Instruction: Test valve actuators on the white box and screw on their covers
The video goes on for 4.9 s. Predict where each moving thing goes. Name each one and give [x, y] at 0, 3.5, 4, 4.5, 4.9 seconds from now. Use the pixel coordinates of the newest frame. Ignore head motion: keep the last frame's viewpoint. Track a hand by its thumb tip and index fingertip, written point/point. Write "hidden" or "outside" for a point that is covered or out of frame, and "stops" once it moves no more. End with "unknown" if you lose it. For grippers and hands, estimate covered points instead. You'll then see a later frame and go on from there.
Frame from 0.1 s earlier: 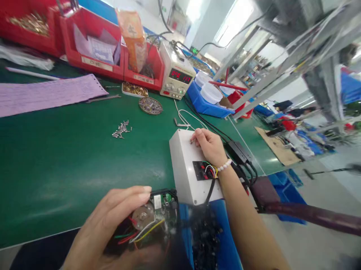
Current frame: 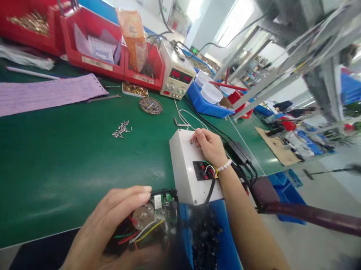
black valve actuator with exposed circuit board: [149, 221] [136, 204] [113, 183] [127, 196] [126, 195]
left hand: [150, 236]/[148, 198] [128, 228]/[124, 184] [86, 172]/[101, 168] [87, 210]/[107, 191] [99, 215]/[114, 190]

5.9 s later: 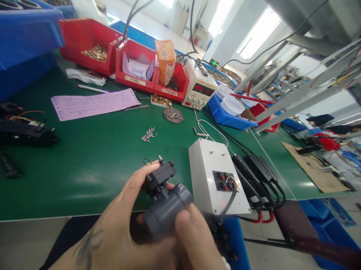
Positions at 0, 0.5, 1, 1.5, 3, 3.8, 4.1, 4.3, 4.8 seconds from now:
black valve actuator with exposed circuit board: [160, 176] [153, 168] [149, 168] [152, 168] [153, 170] [149, 176] [147, 174] [146, 161] [145, 163]
grey plastic valve body: [168, 210] [160, 181] [160, 181] [162, 182] [162, 185] [160, 191] [160, 186] [154, 170] [160, 163]
left hand: [167, 227]/[152, 165] [159, 182]/[156, 162] [158, 190]/[158, 162] [160, 184]/[158, 163] [161, 185]/[158, 163] [165, 191]/[160, 165] [163, 185]/[159, 164] [146, 164]/[155, 157] [148, 157]/[163, 151]

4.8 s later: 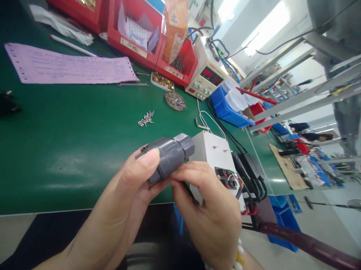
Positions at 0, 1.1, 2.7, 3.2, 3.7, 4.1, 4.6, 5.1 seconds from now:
black valve actuator with exposed circuit board: [148, 154] [160, 164] [166, 171] [166, 171] [159, 159] [159, 157] [157, 157] [154, 157]
grey plastic valve body: [168, 156] [166, 182] [168, 194] [168, 194] [168, 168] [168, 167] [166, 165] [163, 166]
black electric screwdriver: [246, 191] [246, 191] hidden hidden hidden hidden hidden [294, 200]
left hand: [154, 147]/[171, 140] [164, 181]/[157, 159] [178, 204]/[167, 163] [179, 202]/[168, 163] [159, 157]/[168, 158] [159, 157]/[167, 157] [155, 156]/[165, 156] [150, 159]/[158, 156]
right hand: [176, 174]/[167, 177] [256, 206]/[249, 209] unknown

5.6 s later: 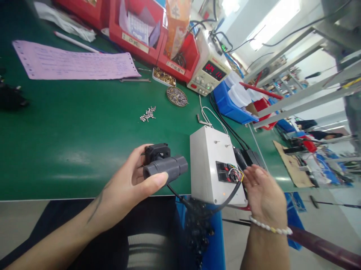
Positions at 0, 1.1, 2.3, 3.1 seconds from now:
left hand: [171, 169]/[160, 149] [169, 176]/[161, 148] stops
right hand: [256, 167]/[256, 167] [158, 117]/[152, 110] [161, 154]/[161, 162] unknown

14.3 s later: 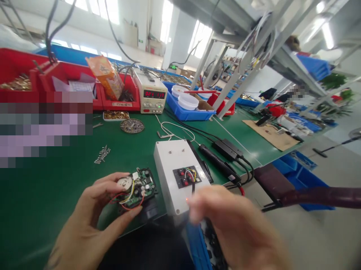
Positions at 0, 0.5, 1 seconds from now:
right hand: outside/[198, 187] outside/[142, 190] outside/[143, 192]

